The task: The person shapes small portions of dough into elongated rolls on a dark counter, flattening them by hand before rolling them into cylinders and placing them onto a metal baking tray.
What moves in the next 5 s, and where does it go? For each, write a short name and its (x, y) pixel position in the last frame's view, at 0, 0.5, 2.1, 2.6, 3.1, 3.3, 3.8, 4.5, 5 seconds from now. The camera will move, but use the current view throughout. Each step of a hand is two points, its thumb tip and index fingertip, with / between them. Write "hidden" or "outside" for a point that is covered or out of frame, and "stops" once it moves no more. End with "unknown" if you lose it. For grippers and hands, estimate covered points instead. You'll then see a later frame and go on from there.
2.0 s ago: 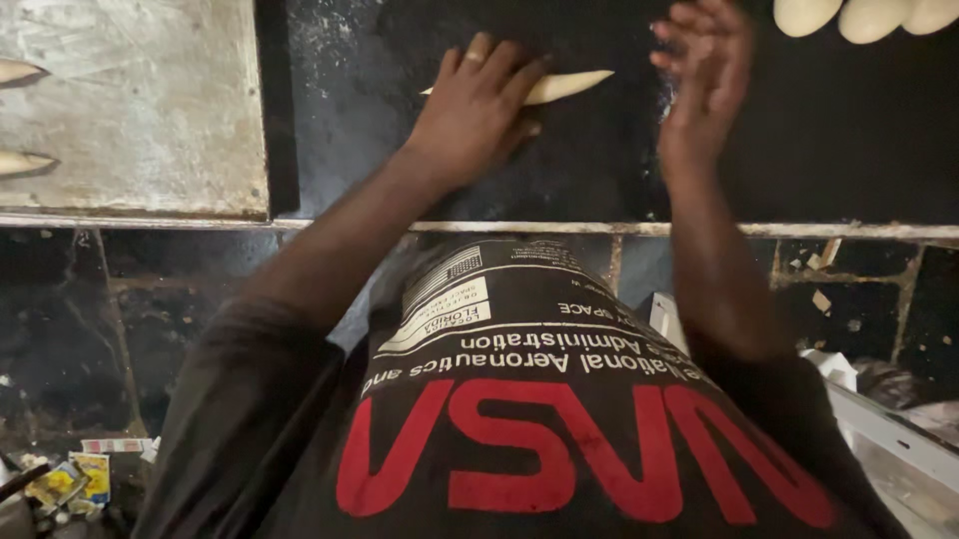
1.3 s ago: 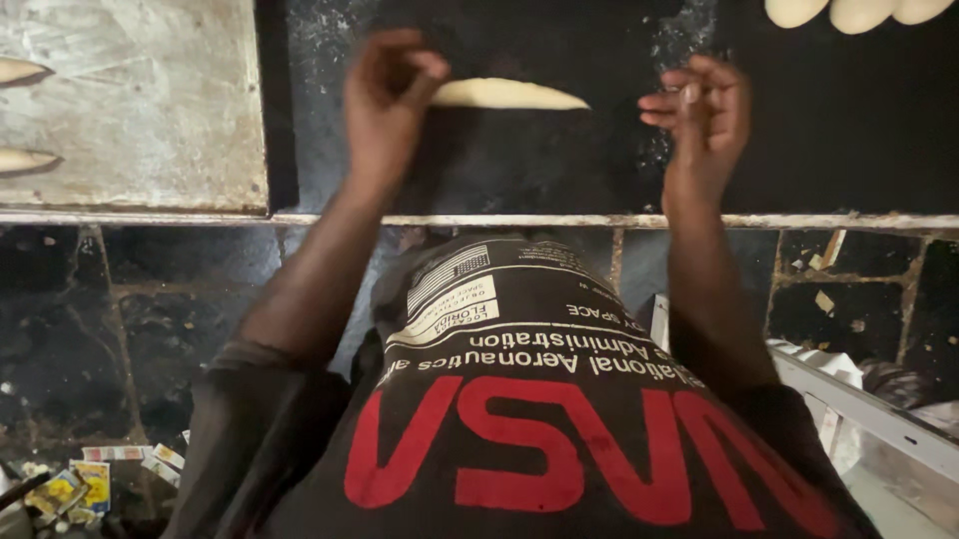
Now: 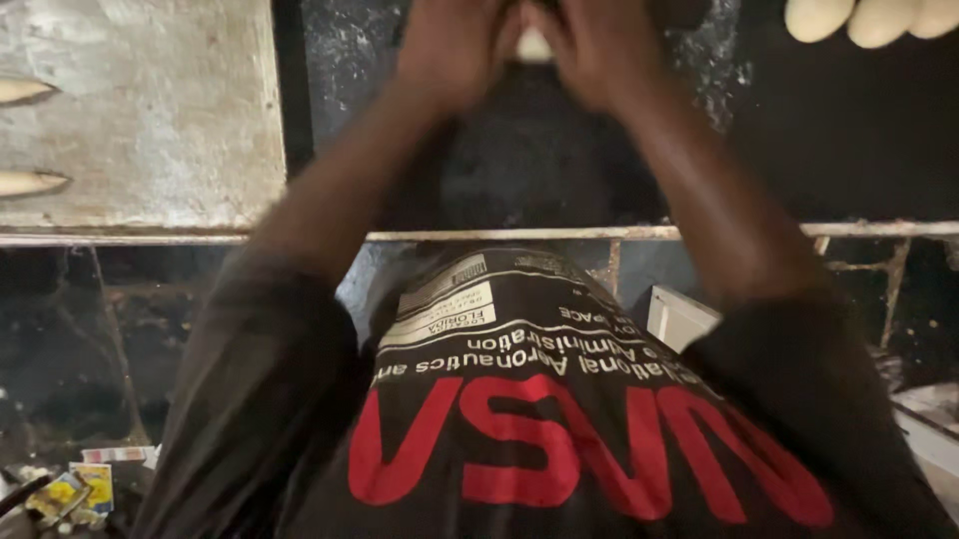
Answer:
tapered dough roll: (533, 45) (529, 42) (515, 94) (522, 74) (509, 83) (506, 135) (492, 147) (473, 193) (397, 146)
left hand: (531, 69)/outside (521, 77)/outside (517, 83)/(500, 17) (520, 83)/(497, 18) (510, 96)/(490, 33) (494, 163)/(472, 78) (460, 170)/(462, 119) (437, 169)/(437, 208) (373, 163)/(370, 126)
right hand: (526, 64)/(543, 10) (521, 89)/(526, 10) (508, 78)/(517, 6) (505, 99)/(518, 26) (500, 136)/(506, 43) (537, 163)/(548, 69) (513, 176)/(515, 122) (507, 170)/(497, 193) (436, 172)/(427, 132)

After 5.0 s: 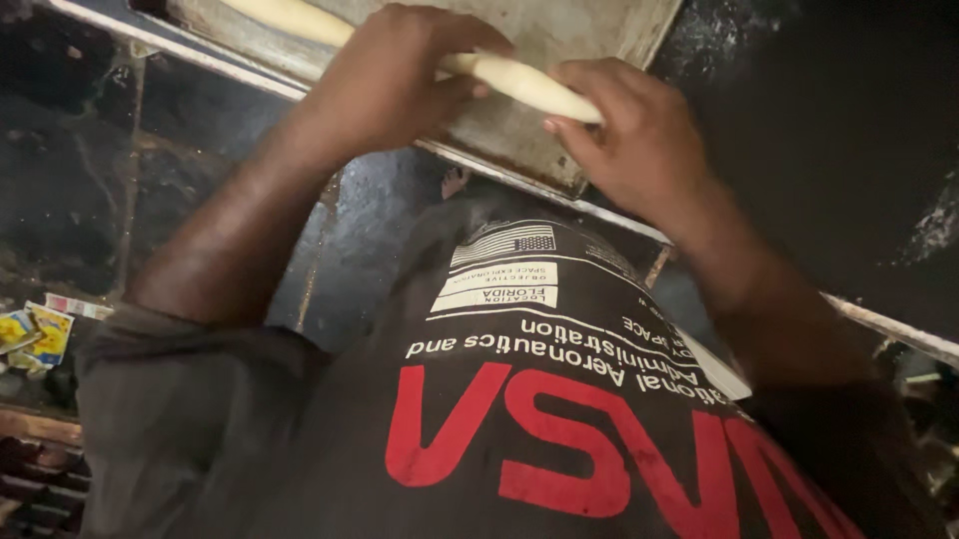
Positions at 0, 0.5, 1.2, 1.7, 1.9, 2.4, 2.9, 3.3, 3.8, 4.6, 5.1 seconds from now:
tapered dough roll: (524, 84) (508, 99) (542, 109) (540, 109) (543, 109) (532, 105) (534, 102) (534, 102) (561, 91) outside outside
left hand: (489, 94)/(501, 52) (460, 97)/(477, 74) (453, 74)/(461, 62) (459, 96)/(476, 69) (467, 104)/(483, 77) (452, 98)/(461, 72) (451, 87)/(461, 68) (448, 88)/(459, 68) (472, 28)/(497, 6) (572, 46)/(574, 6) (567, 45)/(565, 7)
right hand: (551, 125)/(561, 78) (548, 135)/(553, 98) (616, 151)/(616, 125) (606, 155)/(612, 128) (608, 148)/(611, 127) (599, 144)/(605, 124) (598, 143)/(601, 118) (603, 141)/(608, 123) (619, 135)/(620, 116) (801, 83)/(844, 40) unknown

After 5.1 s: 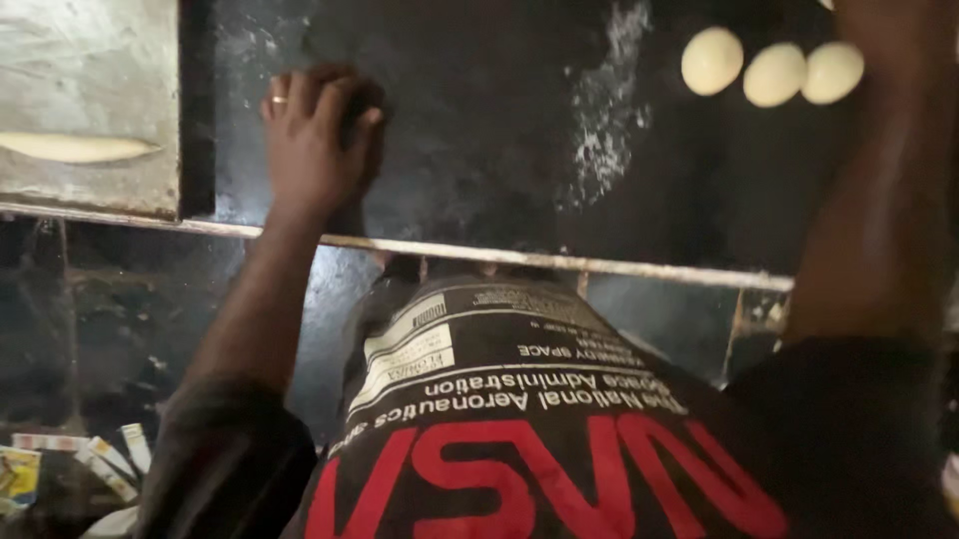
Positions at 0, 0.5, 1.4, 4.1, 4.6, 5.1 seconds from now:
pale dough portion: hidden hidden (466, 132) hidden hidden (498, 167)
left hand: (373, 114)/(354, 83) (376, 115)/(361, 86) (372, 142)/(362, 140) (363, 133)/(348, 141) (358, 133)/(337, 146) (351, 135)/(337, 143)

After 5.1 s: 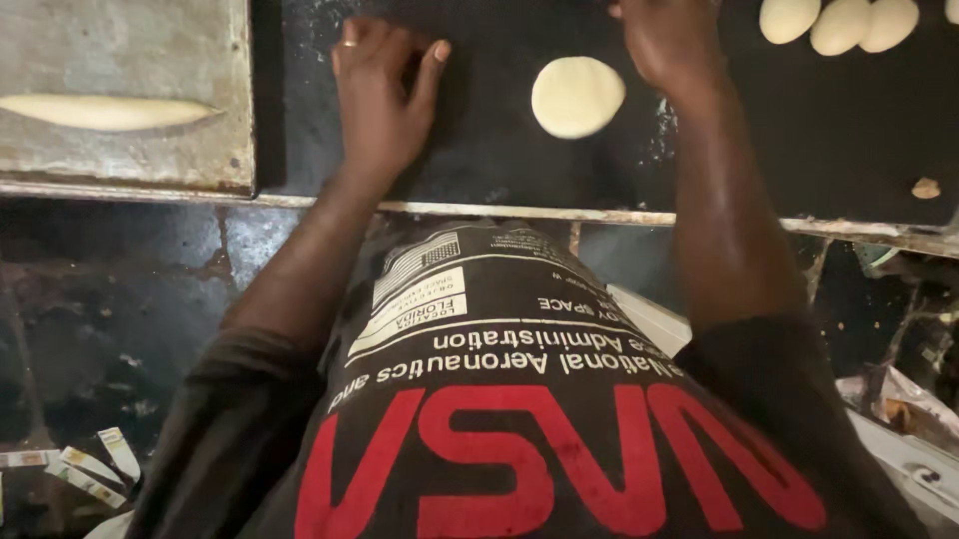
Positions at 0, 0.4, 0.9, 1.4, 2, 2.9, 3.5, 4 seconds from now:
pale dough portion: (577, 97) (547, 111) (527, 128) (523, 127) (510, 85) (519, 83) (508, 80) (505, 65)
left hand: (443, 52)/(424, 62) (507, 101)/(499, 63) (517, 139)/(518, 105) (499, 146)/(503, 109) (485, 116)/(487, 35) (500, 147)/(506, 61) (497, 178)/(510, 98) (498, 182)/(501, 99)
right hand: outside (547, 107)/(567, 90) (548, 154)/(560, 120) (549, 152)/(563, 109) (548, 109)/(571, 53) (494, 181)/(520, 71) (529, 158)/(532, 69) (489, 201)/(516, 96)

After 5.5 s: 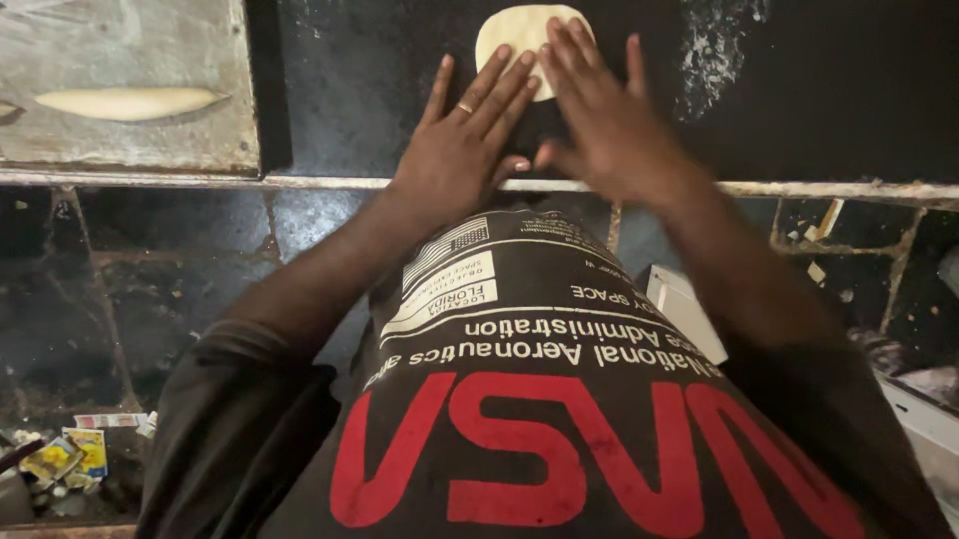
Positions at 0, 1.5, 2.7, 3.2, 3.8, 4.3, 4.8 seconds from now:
pale dough portion: (533, 51) (535, 68) (522, 54) (526, 54) (521, 58) stops
left hand: (531, 166)/(535, 76) (504, 66)/(516, 25) (516, 132)/(515, 66) (517, 140)/(518, 71) (511, 137)/(507, 66) (506, 144)/(505, 73) (512, 139)/(507, 72)
right hand: (543, 144)/(561, 26) (551, 35)/(546, 21) (553, 100)/(530, 68) (547, 108)/(529, 67) (546, 112)/(526, 68) (547, 108)/(527, 67) (538, 111)/(527, 74)

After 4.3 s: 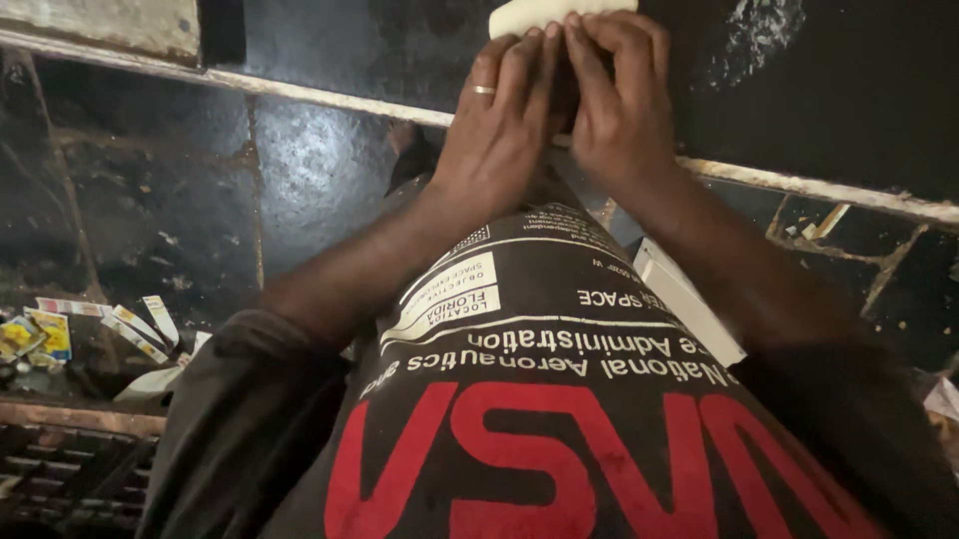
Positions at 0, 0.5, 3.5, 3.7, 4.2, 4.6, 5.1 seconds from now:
pale dough portion: (560, 12) (558, 15) (599, 14) outside outside (602, 19) (570, 6)
left hand: (534, 112)/(545, 25) (541, 106)/(547, 25) outside outside outside (616, 49)/outside outside
right hand: (589, 75)/(573, 23) (577, 76)/(572, 29) (581, 26)/outside outside outside outside (770, 28)/outside

